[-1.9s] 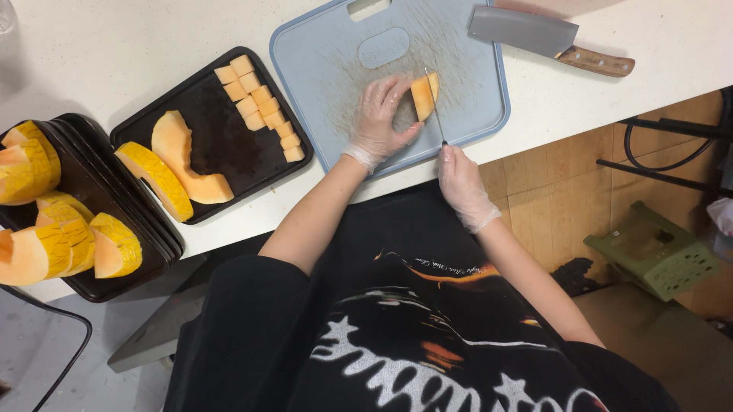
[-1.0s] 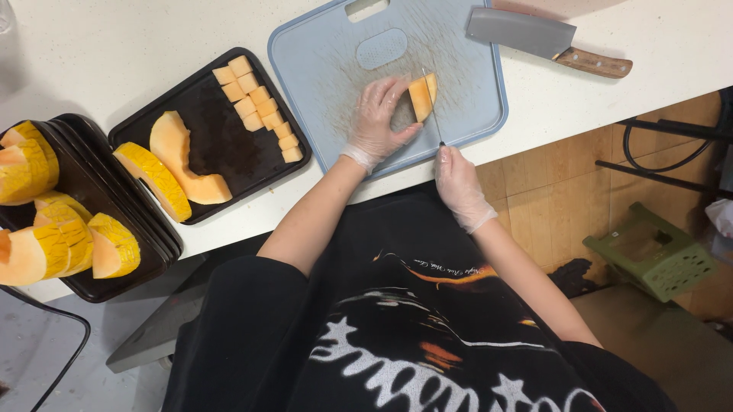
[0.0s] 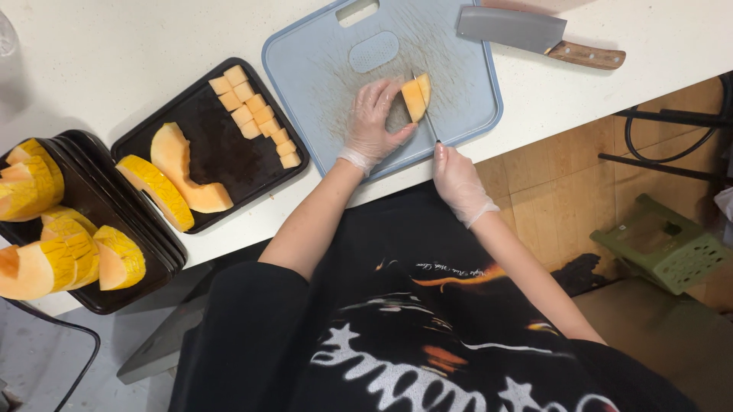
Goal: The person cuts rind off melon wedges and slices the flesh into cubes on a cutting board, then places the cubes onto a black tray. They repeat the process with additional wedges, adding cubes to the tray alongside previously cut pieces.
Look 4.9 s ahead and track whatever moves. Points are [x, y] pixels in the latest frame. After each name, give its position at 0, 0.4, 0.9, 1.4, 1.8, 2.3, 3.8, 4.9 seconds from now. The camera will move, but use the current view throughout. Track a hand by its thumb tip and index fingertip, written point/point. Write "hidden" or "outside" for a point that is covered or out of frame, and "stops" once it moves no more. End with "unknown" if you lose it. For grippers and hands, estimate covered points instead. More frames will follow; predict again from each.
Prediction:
small black-handled knife: [431, 124] [449, 162] [464, 150] [420, 135] [415, 135] [413, 135] [408, 138] [407, 139]
peeled melon piece cut to a cube: [413, 100] [416, 98] [418, 117] [387, 111] [389, 112] [387, 113] [381, 113] [380, 115]
left hand: [415, 127]/[402, 78] [416, 130]/[409, 75] [415, 127]/[416, 84] [391, 124]/[378, 100] [390, 127]/[379, 105] [392, 125]/[381, 104] [380, 128]/[372, 107] [380, 130]/[372, 109]
right hand: [440, 145]/[439, 161] [467, 190]/[465, 212] [482, 181]/[481, 210] [434, 164]/[430, 188] [428, 163]/[425, 180] [423, 160]/[425, 175] stops

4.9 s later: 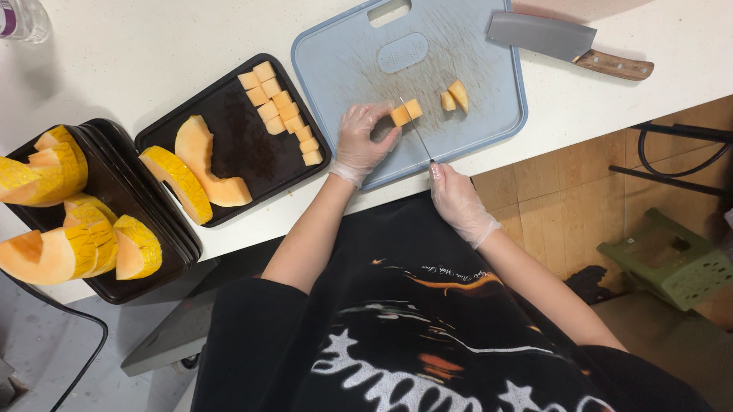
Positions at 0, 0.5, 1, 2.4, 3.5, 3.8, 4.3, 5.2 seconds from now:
small black-handled knife: [423, 141] [417, 138] [453, 167] [448, 139] [457, 133] [455, 135] stops
peeled melon piece cut to a cube: [400, 116] [398, 116] [415, 116] [415, 116] [301, 151] [302, 146] [304, 148] [297, 150]
melon cube: [413, 109] [413, 109] [392, 96] [295, 130] stops
left hand: [397, 130]/[390, 110] [396, 129]/[391, 107] [397, 109]/[391, 82] [295, 137]/[283, 134] [300, 152]/[289, 140] [300, 148]/[296, 146] [301, 147]/[294, 144] [307, 156]/[287, 143]
right hand: [434, 164]/[434, 178] [428, 162]/[430, 177] [479, 192]/[488, 219] [472, 160]/[491, 191] [479, 160]/[491, 191] [475, 162]/[488, 191] stops

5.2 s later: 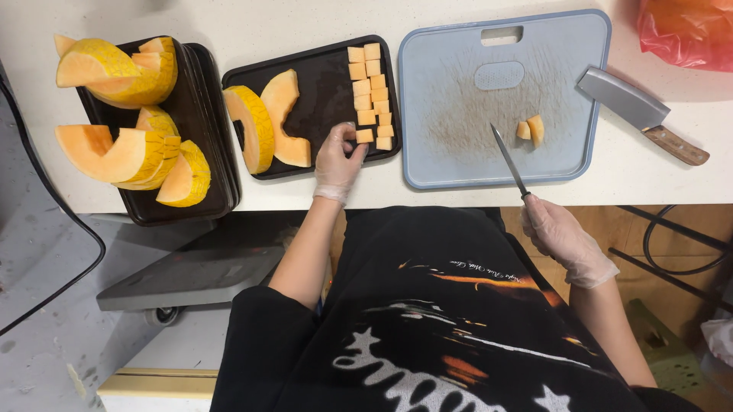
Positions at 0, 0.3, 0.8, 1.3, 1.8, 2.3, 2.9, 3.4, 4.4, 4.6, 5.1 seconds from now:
small black-handled knife: [513, 169] [514, 170] [513, 170] [512, 168] [512, 168] [512, 172] [503, 170] [492, 172] [465, 160] stops
peeled melon piece cut to a cube: [364, 136] [366, 132] [365, 130] [366, 133] [364, 136] [383, 136] [472, 128] [462, 123] [445, 129] stops
melon cube: [366, 117] [366, 117] [366, 117] [365, 119] [361, 123] [378, 122] [475, 117] [470, 119] [471, 128] stops
left hand: [366, 146]/[353, 128] [371, 144]/[352, 123] [374, 143]/[356, 109] [368, 143]/[360, 112] [367, 146]/[355, 116] [393, 145]/[379, 115] [470, 134]/[468, 106] [455, 133]/[460, 107] [460, 144]/[464, 119] stops
right hand: [527, 197]/[531, 228] [527, 198]/[530, 229] [527, 198]/[530, 227] [526, 198]/[530, 227] [527, 196]/[530, 227] [523, 198]/[527, 227] [513, 198]/[509, 225] [500, 197]/[492, 223] [468, 188]/[458, 201] stops

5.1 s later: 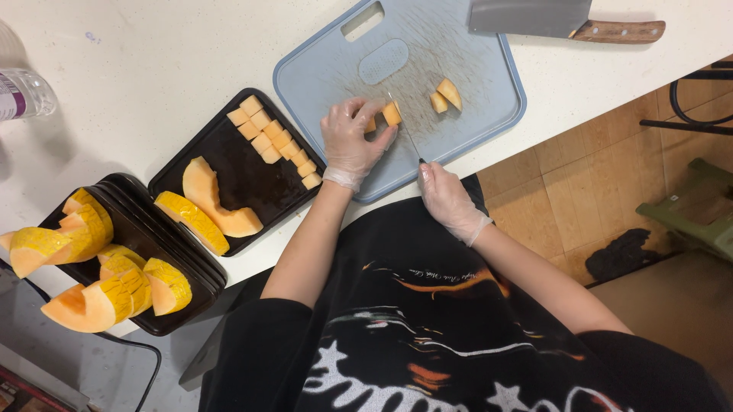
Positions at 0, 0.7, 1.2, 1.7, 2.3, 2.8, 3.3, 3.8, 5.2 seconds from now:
small black-handled knife: [410, 138] [445, 164] [456, 130] [449, 132] [451, 131] [453, 135] [453, 127] [498, 131] [473, 124]
peeled melon piece cut to a cube: [370, 124] [369, 116] [325, 141] [283, 165] [294, 166] [282, 162] stops
melon cube: [391, 113] [382, 105] [376, 103] [365, 114] [365, 114] [365, 114] [365, 114] [365, 114] [300, 171]
thin square melon slice: hidden [422, 137] [424, 102] [409, 112] [415, 111] [415, 113] [416, 102] hidden [416, 83]
left hand: [394, 130]/[383, 106] [386, 121]/[373, 91] [378, 120]/[370, 89] [298, 166]/[284, 153] [297, 160]/[285, 154] [282, 158]/[274, 152] [412, 123]/[407, 90] [439, 91]/[428, 61] [312, 172]/[294, 160]
right hand: [423, 166]/[424, 181] [466, 185]/[473, 209] [481, 150]/[495, 180] [474, 149]/[497, 174] [477, 150]/[498, 175] [477, 153]/[499, 178] [471, 148]/[482, 168] [519, 161]/[528, 163] [496, 149]/[512, 153]

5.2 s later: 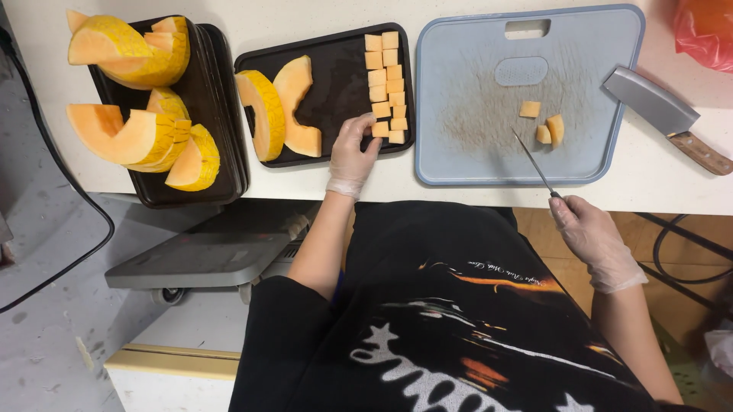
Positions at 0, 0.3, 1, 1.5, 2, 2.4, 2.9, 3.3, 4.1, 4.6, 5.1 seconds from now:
small black-handled knife: [539, 172] [535, 171] [531, 173] [530, 177] [536, 167] [501, 158] [489, 154] [484, 153] [545, 170] [527, 167] [527, 168]
melon cube: [380, 129] [382, 124] [382, 127] [376, 131] [472, 123] [483, 125] [487, 127] [486, 126] [467, 124] [379, 127] [384, 122]
left hand: [379, 138]/[373, 118] [383, 135]/[374, 114] [384, 138]/[381, 118] [381, 140]/[367, 122] [468, 135]/[465, 112] [476, 140]/[474, 115] [476, 141]/[473, 116] [476, 139]/[474, 117] [456, 135]/[451, 108] [375, 135]/[363, 109] [380, 129]/[367, 103]
right hand: [552, 201]/[557, 213] [549, 202]/[555, 213] [546, 205]/[551, 217] [543, 206]/[547, 214] [541, 199]/[532, 215] [505, 186]/[492, 207] [493, 183]/[483, 202] [489, 179]/[481, 197] [548, 199]/[532, 233] [537, 195]/[530, 232] [535, 196]/[531, 229]

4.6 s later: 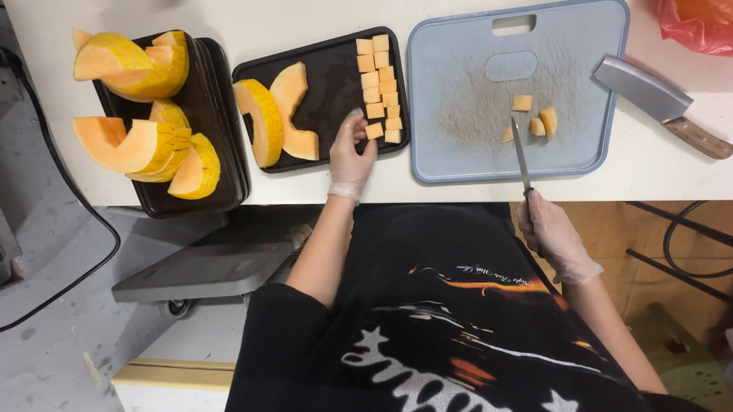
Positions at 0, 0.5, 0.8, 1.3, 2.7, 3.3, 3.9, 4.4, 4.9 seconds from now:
small black-handled knife: [522, 162] [523, 164] [527, 163] [614, 142] [496, 119] [610, 35] outside outside outside
tapered melon offcut: [549, 120] [549, 120] [549, 120] [549, 120] [527, 140] [602, 30] hidden hidden hidden
small melon offcut: [537, 127] [537, 127] [537, 127] [537, 127] hidden [593, 40] hidden hidden hidden
thin square melon slice: [522, 103] [522, 103] [522, 103] [522, 103] [484, 139] [503, 94] hidden hidden hidden
left hand: [372, 139]/[359, 114] [376, 133]/[362, 108] [375, 136]/[360, 112] [479, 150]/[485, 111] [474, 146]/[480, 135] [507, 99]/[504, 87] outside outside outside
right hand: [534, 190]/[530, 227] [532, 191]/[531, 225] [536, 190]/[534, 223] [588, 179]/[576, 196] [518, 156]/[524, 130] [572, 52]/[575, 46] outside outside outside

